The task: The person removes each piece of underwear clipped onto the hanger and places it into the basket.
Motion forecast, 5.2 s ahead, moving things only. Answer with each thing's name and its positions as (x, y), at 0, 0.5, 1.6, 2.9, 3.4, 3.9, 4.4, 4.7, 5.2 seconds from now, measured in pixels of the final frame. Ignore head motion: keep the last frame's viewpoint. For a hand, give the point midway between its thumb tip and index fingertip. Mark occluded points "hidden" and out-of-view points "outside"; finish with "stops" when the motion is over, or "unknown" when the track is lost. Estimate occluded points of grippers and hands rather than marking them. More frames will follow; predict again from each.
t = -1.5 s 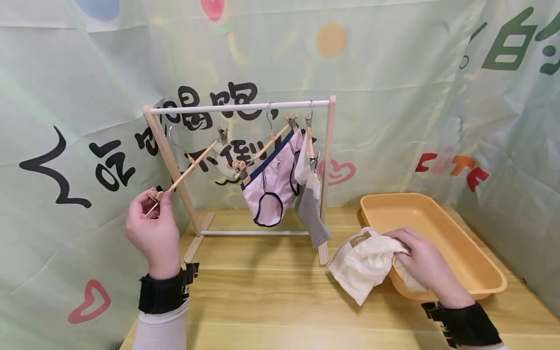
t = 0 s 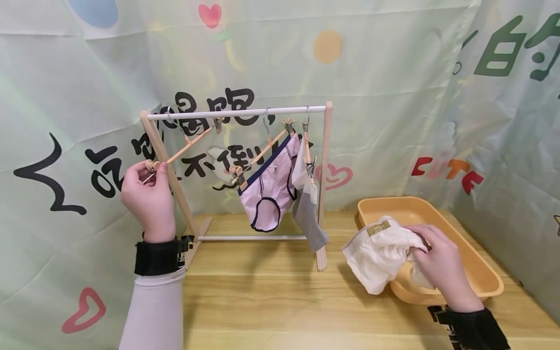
cream underwear: (381, 253) (383, 254) (387, 251) (393, 241) (408, 230) (422, 225) (428, 233) (428, 242) (420, 251)
left hand: (159, 163) (160, 161) (166, 163) (168, 195) (177, 207) (187, 216) (199, 220) (203, 221) (206, 222)
right hand: (417, 239) (418, 239) (425, 236) (434, 226) (450, 215) (464, 209) (465, 214) (458, 221) (449, 228)

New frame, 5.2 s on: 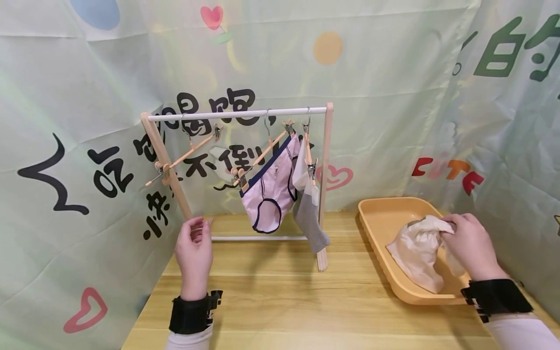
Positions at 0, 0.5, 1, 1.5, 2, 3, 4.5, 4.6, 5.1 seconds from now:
cream underwear: (420, 250) (415, 257) (423, 267) stops
left hand: (208, 222) (211, 224) (213, 224) (216, 224) (220, 225) (231, 226) (237, 227) (238, 228) (243, 229)
right hand: (449, 228) (441, 240) (437, 244) (430, 244) (426, 247) (402, 247) (366, 233) stops

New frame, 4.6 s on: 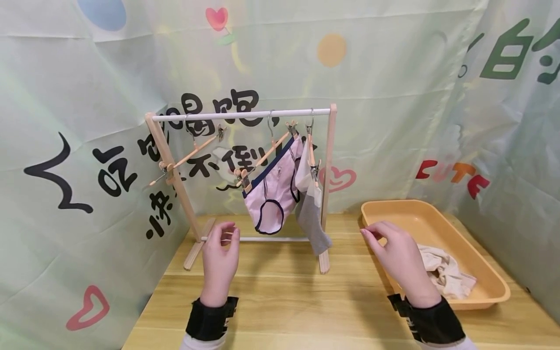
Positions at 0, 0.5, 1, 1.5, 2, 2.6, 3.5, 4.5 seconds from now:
wooden clip hanger: (271, 150) (271, 150) (271, 150) (271, 150) (272, 150) (271, 149) (266, 149) (256, 151)
pink underwear with navy trim: (273, 190) (273, 190) (273, 190) (273, 190) (275, 190) (274, 189) (270, 190) (262, 192)
left hand: (240, 229) (245, 230) (246, 225) (245, 187) (250, 170) (253, 171) (251, 168) (237, 180)
right hand: (368, 236) (366, 238) (362, 241) (361, 242) stops

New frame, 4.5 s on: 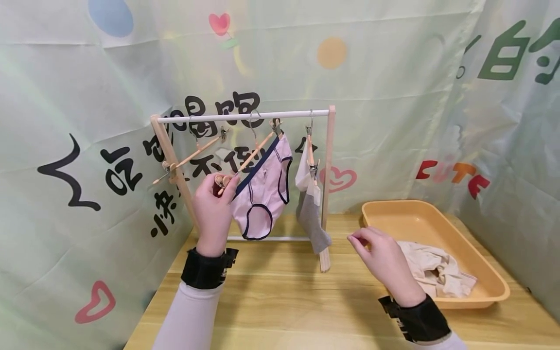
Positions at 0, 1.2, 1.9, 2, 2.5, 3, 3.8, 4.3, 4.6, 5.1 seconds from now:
wooden clip hanger: (255, 152) (259, 191) (263, 202) (263, 202) (266, 208) (267, 218) (267, 221) (279, 229) (289, 233) (306, 244)
pink underwear with navy trim: (262, 192) (267, 227) (269, 237) (269, 238) (265, 247) (261, 262) (257, 268) (264, 275) (273, 278) (289, 284)
gray and white underwear: (311, 203) (311, 203) (311, 203) (311, 203) (311, 203) (311, 203) (311, 203) (318, 200) (325, 196) (320, 191)
left hand: (238, 179) (245, 216) (250, 223) (250, 224) (249, 228) (247, 235) (237, 241) (242, 247) (249, 250) (264, 255)
right hand: (355, 242) (355, 243) (355, 242) (355, 242) (354, 243) (352, 244) (350, 246) (353, 245) (360, 233) (381, 217)

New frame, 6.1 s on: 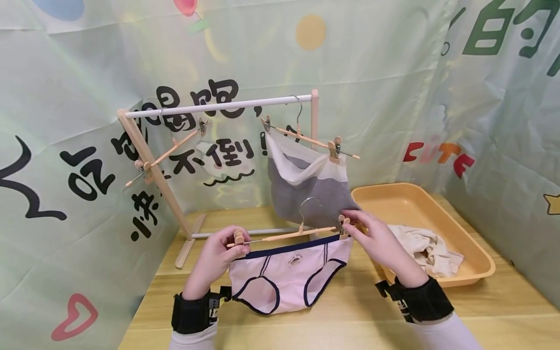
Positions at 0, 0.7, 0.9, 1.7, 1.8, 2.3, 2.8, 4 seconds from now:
wooden clip hanger: (300, 233) (301, 237) (301, 237) (292, 239) (291, 240) (287, 245) (284, 250) (284, 252)
pink underwear with navy trim: (289, 277) (295, 276) (295, 277) (300, 277) (300, 277) (301, 280) stops
left hand: (255, 245) (255, 244) (255, 243) (258, 237) (266, 236) (297, 248) (296, 251) (294, 253)
right hand: (347, 219) (349, 225) (351, 225) (344, 231) (342, 231) (336, 237) (335, 239) (335, 243)

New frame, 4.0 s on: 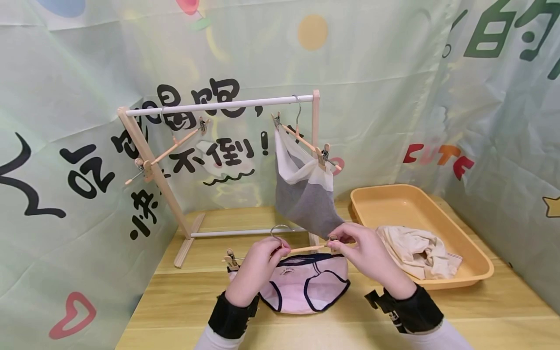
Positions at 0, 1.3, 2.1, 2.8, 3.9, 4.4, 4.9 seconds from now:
wooden clip hanger: (283, 252) (288, 253) (297, 262) (310, 254) (315, 245) stops
pink underwear with navy trim: (300, 284) (296, 299) (295, 304) (291, 296) (288, 289) (289, 289) (290, 293)
left hand: (294, 253) (297, 255) (307, 260) (276, 243) (265, 233) stops
right hand: (334, 243) (317, 250) (305, 269) (316, 257) (324, 249) stops

